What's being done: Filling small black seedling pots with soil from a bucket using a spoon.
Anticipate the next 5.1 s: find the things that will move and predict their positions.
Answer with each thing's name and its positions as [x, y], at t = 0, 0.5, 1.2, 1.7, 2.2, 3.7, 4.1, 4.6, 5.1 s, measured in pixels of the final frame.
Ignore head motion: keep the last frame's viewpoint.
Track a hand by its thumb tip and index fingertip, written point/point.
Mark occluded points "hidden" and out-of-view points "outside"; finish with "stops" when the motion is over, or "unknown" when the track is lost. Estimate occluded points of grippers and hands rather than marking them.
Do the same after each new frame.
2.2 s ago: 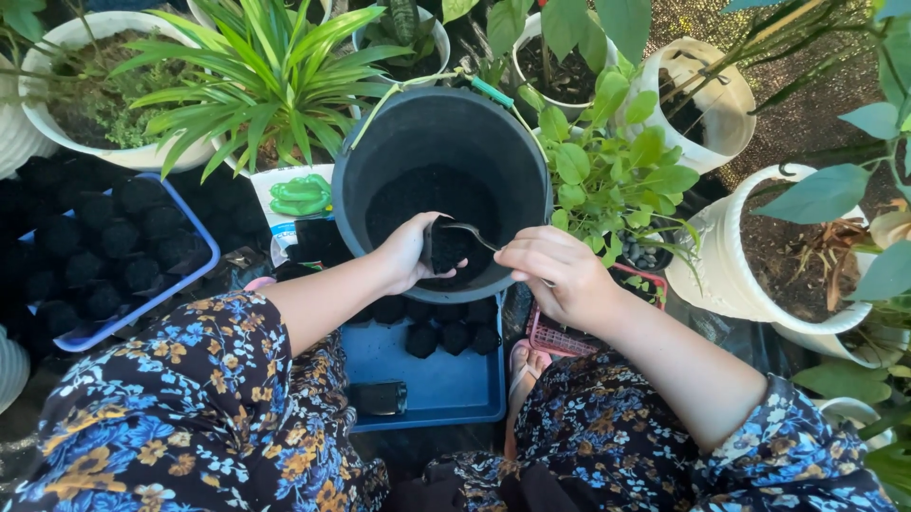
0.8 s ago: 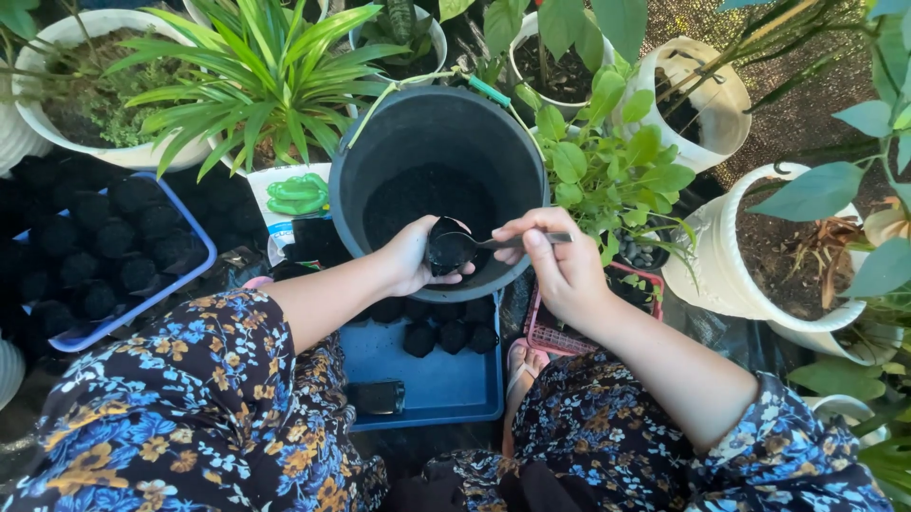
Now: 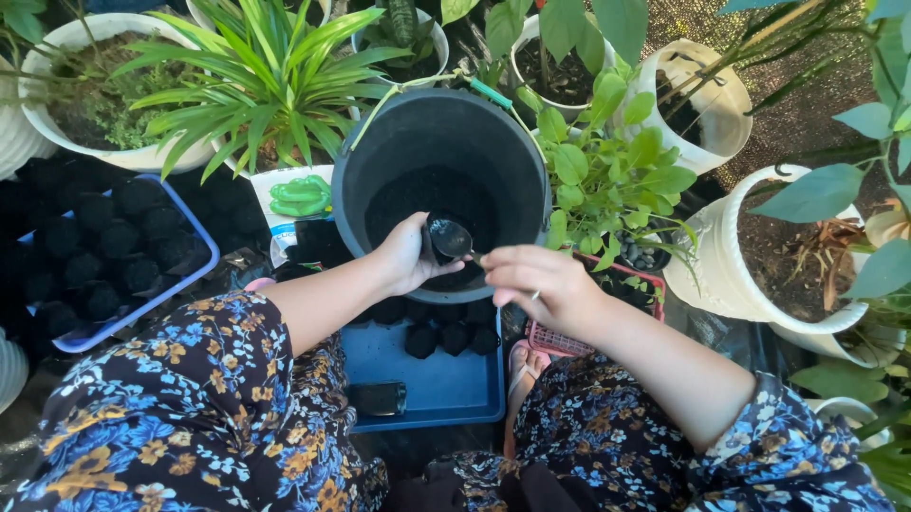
metal spoon: [474, 256] [470, 249] [474, 250] [497, 226] [521, 221] [511, 230] [488, 236] [465, 251] [474, 237]
small black seedling pot: [446, 240] [445, 230] [443, 223] [435, 221] [446, 244] [455, 258] [449, 234] [438, 218] [445, 209]
left hand: [436, 213]/[454, 226] [428, 198]/[446, 201] [418, 194]/[441, 188] [413, 192]/[431, 188] [443, 215]/[462, 218] [457, 227]/[475, 237] [448, 209]/[464, 218] [418, 188]/[440, 187] [416, 180]/[439, 175]
right hand: [491, 297]/[486, 278] [485, 295]/[472, 275] [493, 290]/[464, 272] [540, 236]/[522, 230] [572, 196]/[552, 188] [549, 199]/[532, 203] [515, 257]/[509, 249] [475, 307]/[462, 291] [479, 286]/[454, 267]

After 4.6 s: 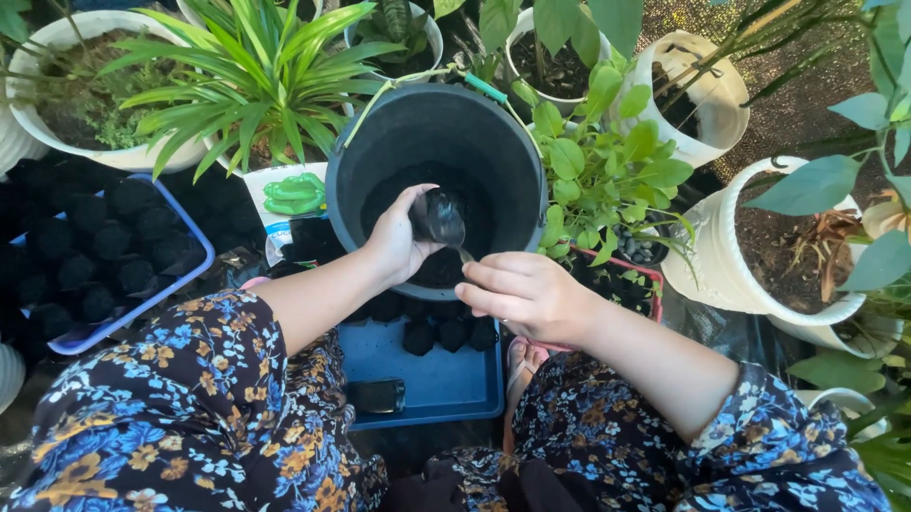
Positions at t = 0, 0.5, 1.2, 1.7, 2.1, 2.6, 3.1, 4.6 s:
metal spoon: [461, 250] [471, 236] [500, 213] [518, 220] [525, 205] [510, 217] [504, 226] [505, 218]
small black seedling pot: [436, 218] [442, 209] [433, 209] [425, 219] [430, 234] [439, 245] [441, 249] [431, 231]
left hand: [415, 188]/[437, 187] [413, 180]/[436, 174] [408, 181]/[430, 176] [405, 189]/[419, 189] [417, 205]/[427, 208] [437, 211]/[451, 213] [436, 214]/[455, 216] [419, 198]/[440, 196]
right hand: [472, 307]/[459, 290] [476, 285]/[450, 266] [552, 226]/[530, 217] [544, 211]/[532, 207] [577, 185]/[559, 186] [549, 195]/[535, 197] [544, 188]/[529, 192] [535, 216]/[525, 221]

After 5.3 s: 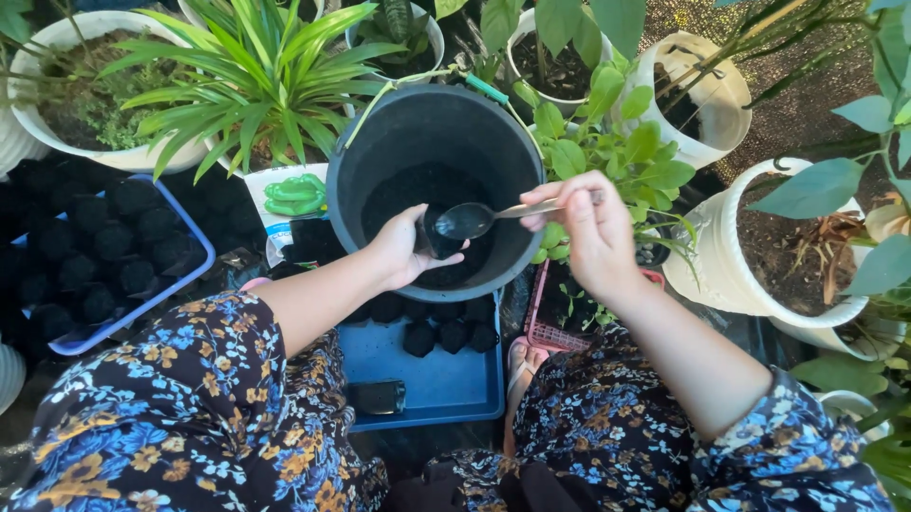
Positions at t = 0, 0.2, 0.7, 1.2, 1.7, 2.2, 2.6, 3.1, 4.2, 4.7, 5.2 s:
metal spoon: [507, 213] [496, 215] [471, 233] hidden hidden hidden hidden [579, 225] [565, 265] [554, 264] [540, 273]
small black seedling pot: [443, 233] [446, 229] [438, 209] [433, 204] [452, 198] [483, 235] [451, 270] [391, 307] [398, 308] [398, 315] [395, 315]
left hand: [428, 206]/[447, 213] [436, 202]/[461, 215] [409, 177]/[432, 185] [396, 167]/[433, 183] [418, 187]/[443, 177] [460, 222]/[473, 201] [466, 313]/[459, 248] [395, 332]/[395, 295] [406, 323]/[390, 295] [414, 331]/[380, 300] [412, 344]/[419, 311]
right hand: [583, 188]/[559, 201] [553, 203]/[538, 211] [496, 291]/[485, 266] [546, 212]/[533, 210] [506, 222]/[501, 198] [489, 266]/[485, 223] [492, 283]/[475, 256] [619, 245]/[596, 232] [610, 284]/[595, 273] [594, 279]/[575, 266] [581, 291]/[557, 277]

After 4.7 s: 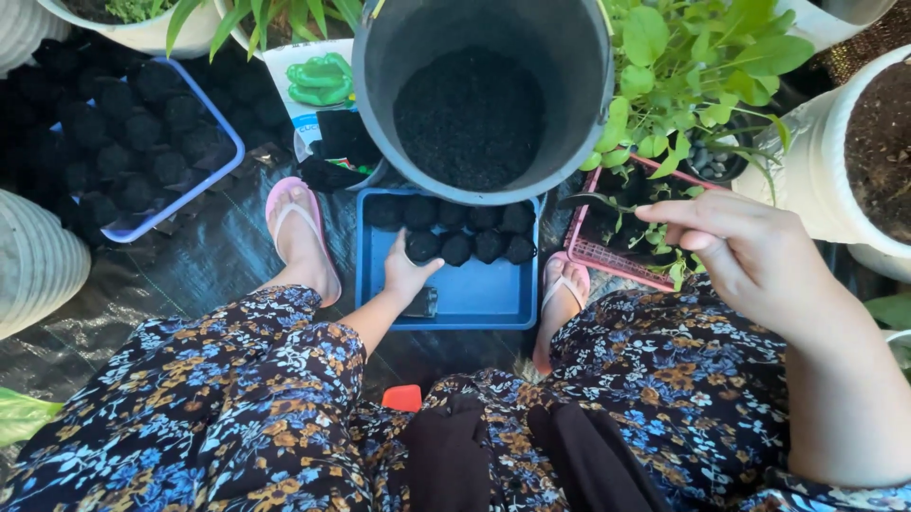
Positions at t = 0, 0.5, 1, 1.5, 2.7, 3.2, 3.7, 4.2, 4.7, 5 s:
metal spoon: [622, 208] [601, 219] [595, 221] [591, 220] [589, 213] [589, 218] [590, 216] [596, 199] [601, 196] [600, 193]
small black seedling pot: [421, 246] [418, 246] hidden hidden [408, 253] stops
small black seedling pot: [420, 303] [420, 303] [420, 303] [420, 303] [420, 303] [420, 303] [420, 303] [420, 303] [411, 346] [415, 403]
left hand: [439, 264]/[402, 228] [436, 278]/[445, 243] [440, 271]/[435, 234] [435, 270]/[440, 235] [428, 303]/[428, 299] [414, 295]/[417, 274] [400, 261]/[390, 241] [386, 314]/[393, 294] [376, 310]/[377, 308] [373, 299]/[378, 287]
right hand: [678, 231]/[651, 212] [657, 247]/[625, 227] [647, 251]/[619, 228] [645, 251]/[614, 226] [652, 246]/[613, 216] [659, 250]/[615, 220] [661, 250]/[615, 218] [657, 229]/[622, 197] [662, 221]/[626, 192] [665, 206]/[627, 169]

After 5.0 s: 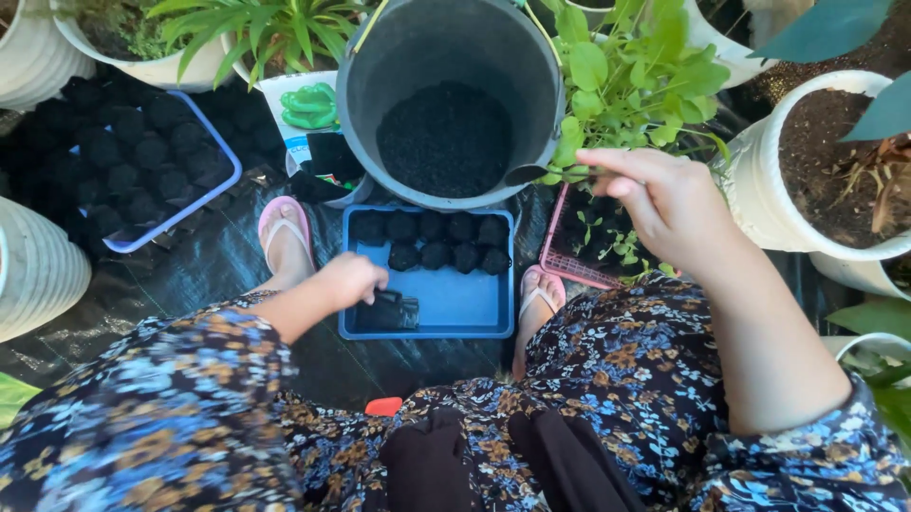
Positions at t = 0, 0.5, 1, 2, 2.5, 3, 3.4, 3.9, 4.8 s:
metal spoon: [559, 174] [550, 133] [550, 120] [600, 135] [589, 157] [578, 159] [581, 166] [576, 183] [573, 192]
small black seedling pot: [386, 307] [447, 172] [500, 134] [471, 182] [464, 213] [461, 225] [480, 272] [480, 278] [470, 271]
left hand: [372, 298]/[378, 287] [420, 172]/[416, 159] [461, 134]/[454, 130] [449, 166]/[443, 150] [432, 162]/[455, 150] [434, 170]/[456, 154] [440, 238]/[443, 234] [433, 258]/[432, 260] [406, 254]/[419, 239]
right hand: [611, 181]/[583, 154] [603, 93]/[565, 129] [509, 135]/[510, 120] [490, 176]/[499, 180] [484, 203]/[479, 187] [478, 204]/[474, 209] [496, 219]/[488, 226] [495, 243]/[488, 251] [496, 269]/[485, 252]

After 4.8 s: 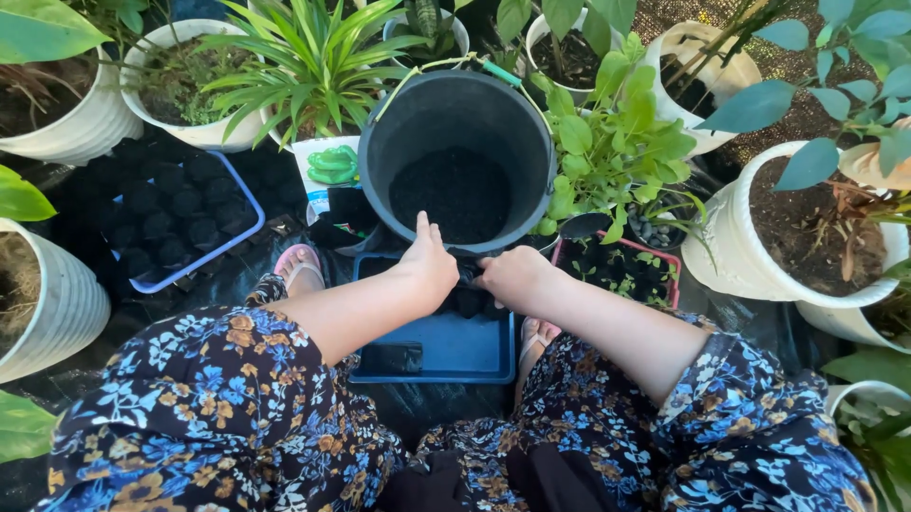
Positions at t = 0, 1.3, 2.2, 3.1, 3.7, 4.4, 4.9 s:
metal spoon: [569, 233] [572, 249] hidden hidden hidden [572, 150] [519, 159]
small black seedling pot: [470, 273] [487, 281] [476, 177] [467, 169] [466, 169] [441, 158] [466, 164]
left hand: [417, 284]/[429, 271] [485, 265]/[482, 256] [440, 130]/[459, 151] [440, 133]/[462, 138] [445, 135]/[462, 137] [415, 128]/[427, 123] [434, 131]/[448, 126]
right hand: [499, 303]/[489, 287] [504, 309]/[507, 303] [492, 199]/[505, 205] [487, 177]/[480, 181] [491, 180]/[484, 159] [669, 67]/[611, 94] [539, 126]/[542, 130]

